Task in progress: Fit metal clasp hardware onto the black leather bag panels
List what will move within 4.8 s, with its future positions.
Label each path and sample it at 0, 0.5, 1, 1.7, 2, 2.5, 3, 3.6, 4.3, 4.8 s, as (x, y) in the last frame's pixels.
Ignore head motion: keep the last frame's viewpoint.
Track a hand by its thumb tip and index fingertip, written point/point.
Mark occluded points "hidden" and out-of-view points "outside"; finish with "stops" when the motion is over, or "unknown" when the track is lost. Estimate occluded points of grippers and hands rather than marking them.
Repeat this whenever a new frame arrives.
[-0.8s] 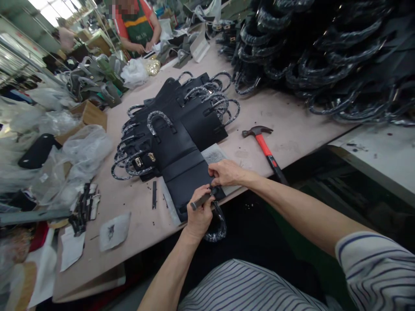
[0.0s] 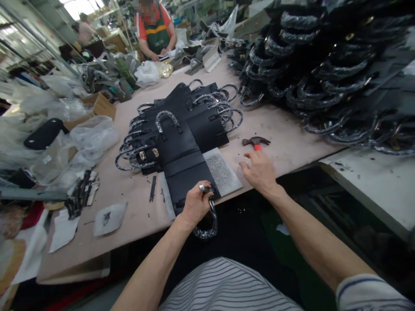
claw hammer with red and black handle: (263, 166) (268, 166) (255, 186) (260, 169) (265, 166) stops
thick steel punch: (205, 189) (209, 187) (209, 190) (208, 187) (209, 186) (184, 181) (199, 190) (140, 184) (121, 194) (121, 194)
left hand: (209, 192)/(212, 188) (209, 194)/(212, 192) (209, 193)/(211, 192) (208, 193)/(211, 192) (209, 193)/(211, 192) (199, 186)/(200, 183) (207, 196)/(208, 193) (149, 188)/(149, 191) (171, 215)/(165, 199) (173, 214)/(165, 200)
right hand: (242, 164)/(244, 158) (255, 162)/(258, 165) (250, 198)/(264, 203) (255, 180)/(269, 190) (257, 164)/(258, 169) (220, 191)/(212, 182) (214, 200)/(205, 184) (212, 198)/(205, 185) (206, 198)/(199, 183) (207, 197)/(200, 183)

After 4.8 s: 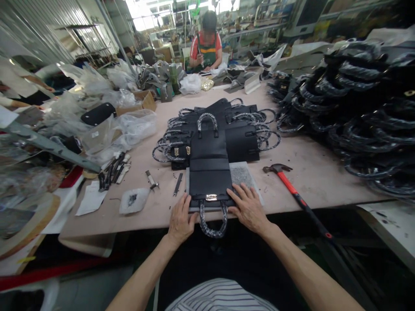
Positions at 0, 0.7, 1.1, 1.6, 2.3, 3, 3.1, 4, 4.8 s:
thin metal hole punch: hidden hidden (186, 202) (165, 195) (175, 195) (175, 195) (175, 195) (175, 195) hidden
left hand: (194, 212)/(192, 196) (182, 195)/(186, 189) (185, 219)/(185, 216) (161, 203)/(160, 204) (198, 200)/(202, 201) (192, 204)/(198, 206) (192, 204)/(199, 206) (196, 208)/(204, 206) (175, 196)/(172, 195)
right hand: (231, 206)/(227, 190) (231, 205)/(228, 190) (231, 205)/(228, 191) (230, 204)/(228, 190) (228, 199)/(224, 198) (236, 202)/(226, 206) (237, 204)/(228, 208) (233, 205)/(225, 206) (234, 209)/(222, 201)

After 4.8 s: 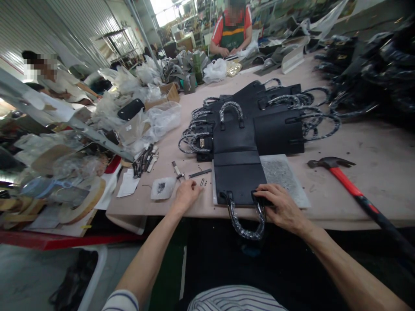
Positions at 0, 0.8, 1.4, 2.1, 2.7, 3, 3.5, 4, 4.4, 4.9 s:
flat dark metal chisel: (200, 173) (200, 173) (205, 170) (229, 177) (232, 187) (233, 187) (235, 188) (236, 190) (239, 189) (243, 187)
left hand: (201, 187)/(197, 185) (192, 181)/(192, 182) (199, 174)/(198, 174) (234, 183)/(229, 176) (235, 191)/(233, 187) (236, 191)/(235, 188) (236, 192)/(236, 189) (236, 194)/(236, 191) (238, 193)/(240, 191) (240, 192)/(244, 190)
right hand: (270, 205)/(255, 196) (269, 206)/(256, 196) (272, 207)/(257, 195) (271, 207)/(256, 195) (272, 207)/(257, 195) (272, 207)/(257, 195) (271, 206)/(257, 195) (272, 206)/(258, 195) (271, 207)/(257, 195) (288, 200)/(274, 186)

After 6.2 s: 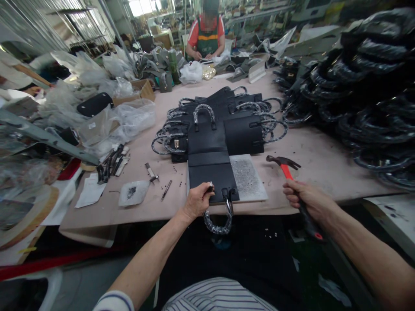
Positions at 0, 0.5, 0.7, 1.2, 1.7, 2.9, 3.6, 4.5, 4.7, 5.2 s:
claw hammer with red and black handle: (295, 192) (256, 193) (268, 187) (264, 191) (291, 189) stops
flat dark metal chisel: (211, 187) (210, 188) (211, 185) (210, 188) (211, 187) (205, 187) (204, 185) (202, 178) (199, 181) (206, 186)
left hand: (211, 192)/(214, 190) (211, 192)/(214, 190) (211, 192)/(214, 190) (210, 192)/(214, 190) (214, 192)/(216, 187) (210, 189)/(213, 187) (211, 187)/(212, 185) (211, 183)/(206, 174) (208, 186)/(205, 175) (212, 190)/(212, 184)
right hand: (286, 179)/(287, 185) (253, 197)/(261, 203) (261, 194)/(266, 201) (258, 195)/(269, 204) (285, 186)/(286, 190) (220, 199)/(218, 182) stops

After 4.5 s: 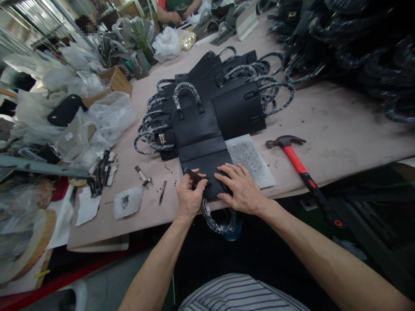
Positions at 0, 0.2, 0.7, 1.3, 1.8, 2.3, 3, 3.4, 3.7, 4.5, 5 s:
claw hammer with red and black handle: (303, 173) (303, 173) (303, 173) (303, 173) (303, 173) (303, 173) (303, 173) (303, 173) (303, 173) (305, 176) (259, 185)
flat dark metal chisel: (195, 176) (192, 180) (201, 185) (200, 185) (204, 183) (199, 183) (199, 183) (204, 182) (205, 180) (209, 178) (212, 181)
left hand: (205, 180)/(199, 171) (203, 184)/(198, 171) (208, 188)/(207, 181) (208, 187)/(207, 181) (210, 187)/(213, 184) (206, 186)/(208, 183) (207, 185)/(207, 180) (210, 186)/(211, 181) (211, 186)/(212, 179) (212, 187)/(215, 181) (213, 188)/(216, 182)
right hand: (220, 194)/(214, 176) (219, 194)/(214, 176) (220, 194)/(214, 176) (220, 194)/(215, 176) (220, 194)/(215, 176) (220, 194)/(215, 175) (220, 194)/(215, 175) (220, 194)/(215, 176) (222, 193)/(217, 176) (292, 175)/(295, 173) (256, 190)/(272, 196)

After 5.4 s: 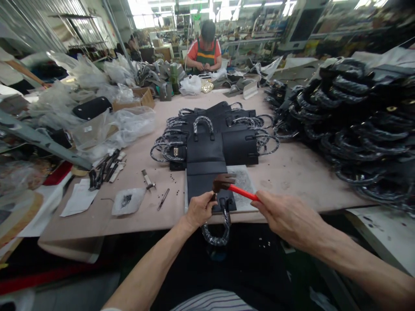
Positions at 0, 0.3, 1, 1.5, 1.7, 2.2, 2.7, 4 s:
claw hammer with red and black handle: (257, 199) (261, 200) (276, 199) (279, 202) stops
flat dark metal chisel: (214, 195) (214, 195) (214, 192) (190, 180) (178, 180) (179, 188) (176, 194) (176, 194)
thin metal hole punch: (163, 199) (163, 199) (163, 199) (163, 199) (164, 198) (165, 195) (166, 193) (206, 189)
left hand: (214, 200)/(218, 196) (214, 199)/(218, 196) (215, 198)/(219, 195) (201, 182)/(199, 181) (188, 183)/(184, 181) (179, 195)/(178, 194) (167, 195)/(163, 196) (212, 190)/(208, 186)
right hand: (256, 200)/(264, 209) (259, 202)/(268, 210) (254, 188)/(254, 180) (220, 204)/(218, 187) stops

